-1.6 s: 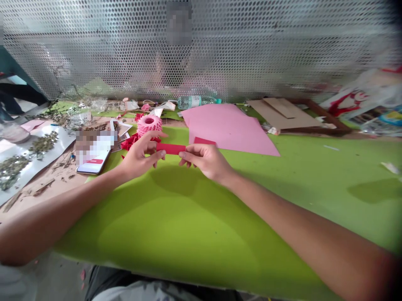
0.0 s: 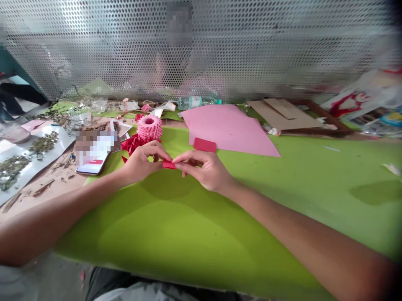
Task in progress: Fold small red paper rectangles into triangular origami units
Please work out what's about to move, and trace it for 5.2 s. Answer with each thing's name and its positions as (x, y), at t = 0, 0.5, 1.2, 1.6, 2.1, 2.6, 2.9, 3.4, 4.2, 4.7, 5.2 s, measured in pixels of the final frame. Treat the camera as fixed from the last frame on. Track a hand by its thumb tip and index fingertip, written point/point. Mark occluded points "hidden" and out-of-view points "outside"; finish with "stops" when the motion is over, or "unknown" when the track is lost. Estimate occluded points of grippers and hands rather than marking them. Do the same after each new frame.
small red paper piece: (169, 165) (165, 163) (166, 169) (168, 173) (168, 170) (172, 165) (173, 163) (173, 164) (173, 164) (172, 161) (172, 160)
left hand: (169, 164)/(169, 162) (166, 164)/(168, 161) (169, 158)/(173, 156) (173, 165)/(176, 164) (172, 164)/(171, 163) (171, 162)/(172, 162) (169, 164)/(173, 162) (170, 162)/(171, 163) (169, 160)/(169, 164) (168, 157)/(169, 159) (170, 156)/(168, 159)
right hand: (175, 166)/(172, 164) (172, 171)/(169, 164) (176, 171)/(171, 170) (172, 184)/(168, 181) (174, 176)/(173, 176) (176, 166)/(177, 166) (178, 165)/(178, 165) (177, 164)/(177, 164) (177, 165)/(177, 164) (176, 159)/(174, 160) (178, 157)/(179, 160)

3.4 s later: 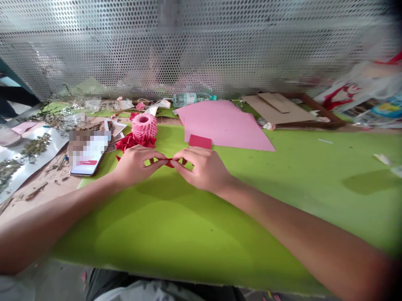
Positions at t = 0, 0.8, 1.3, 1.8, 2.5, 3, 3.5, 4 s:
left hand: (165, 160)/(166, 161) (164, 158)/(165, 162) (163, 155)/(164, 157) (164, 154)/(163, 157) (165, 158)/(164, 158) (163, 154)/(163, 158) stops

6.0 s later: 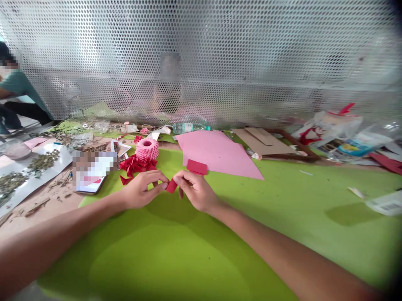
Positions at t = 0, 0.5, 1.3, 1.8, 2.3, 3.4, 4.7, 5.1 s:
small red paper piece: (171, 186) (172, 189) (169, 187) (168, 187) (168, 186) (167, 186) (166, 177) (167, 179)
left hand: (166, 184)/(167, 189) (166, 188)/(164, 192) (161, 191)/(164, 191) (160, 193)/(165, 195) (159, 195)/(165, 195) (165, 199)/(165, 193) (168, 180)/(164, 182) (168, 190)/(165, 183)
right hand: (173, 178)/(173, 186) (169, 184)/(169, 184) (177, 189)/(173, 190) (175, 190)/(172, 191) (170, 184)/(174, 184) (172, 182)/(171, 173) (170, 186)/(168, 179) (172, 180)/(173, 187)

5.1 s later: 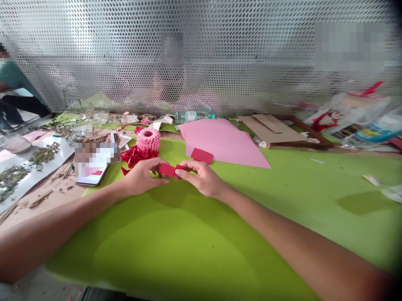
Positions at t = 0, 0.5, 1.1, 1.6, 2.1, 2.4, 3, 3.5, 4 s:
small red paper piece: (170, 170) (171, 178) (171, 170) (172, 172) (173, 174) (172, 176) (172, 183) (172, 182) (172, 180)
left hand: (170, 181)/(168, 173) (168, 180)/(171, 178) (170, 171)/(164, 182) (167, 170)/(160, 182) (167, 172)/(159, 181) (166, 174)/(159, 182) (166, 179)/(161, 186) (168, 178)/(166, 183) (167, 178)/(165, 182)
right hand: (175, 171)/(176, 177) (173, 179)/(173, 183) (171, 174)/(170, 177) (167, 178)/(166, 181) (170, 170)/(172, 183) (172, 171)/(174, 185) (168, 175)/(170, 180) (170, 175)/(175, 183) (172, 172)/(178, 180)

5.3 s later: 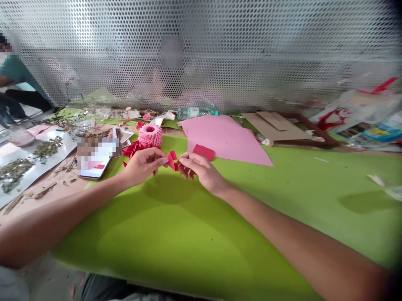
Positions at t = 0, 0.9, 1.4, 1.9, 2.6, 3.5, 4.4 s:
small red paper piece: (173, 161) (174, 166) (170, 161) (165, 169) (163, 172) (172, 162) (175, 167)
left hand: (169, 159)/(168, 163) (173, 168)/(170, 167) (169, 162)/(166, 164) (166, 164)/(163, 167) (166, 164)/(166, 169) (176, 166)/(174, 174) (173, 175)/(167, 183)
right hand: (179, 159)/(179, 167) (177, 167)/(178, 173) (177, 172)/(174, 167) (172, 175)/(170, 175) (169, 175)/(170, 175) (172, 165)/(173, 175) (171, 169)/(174, 178)

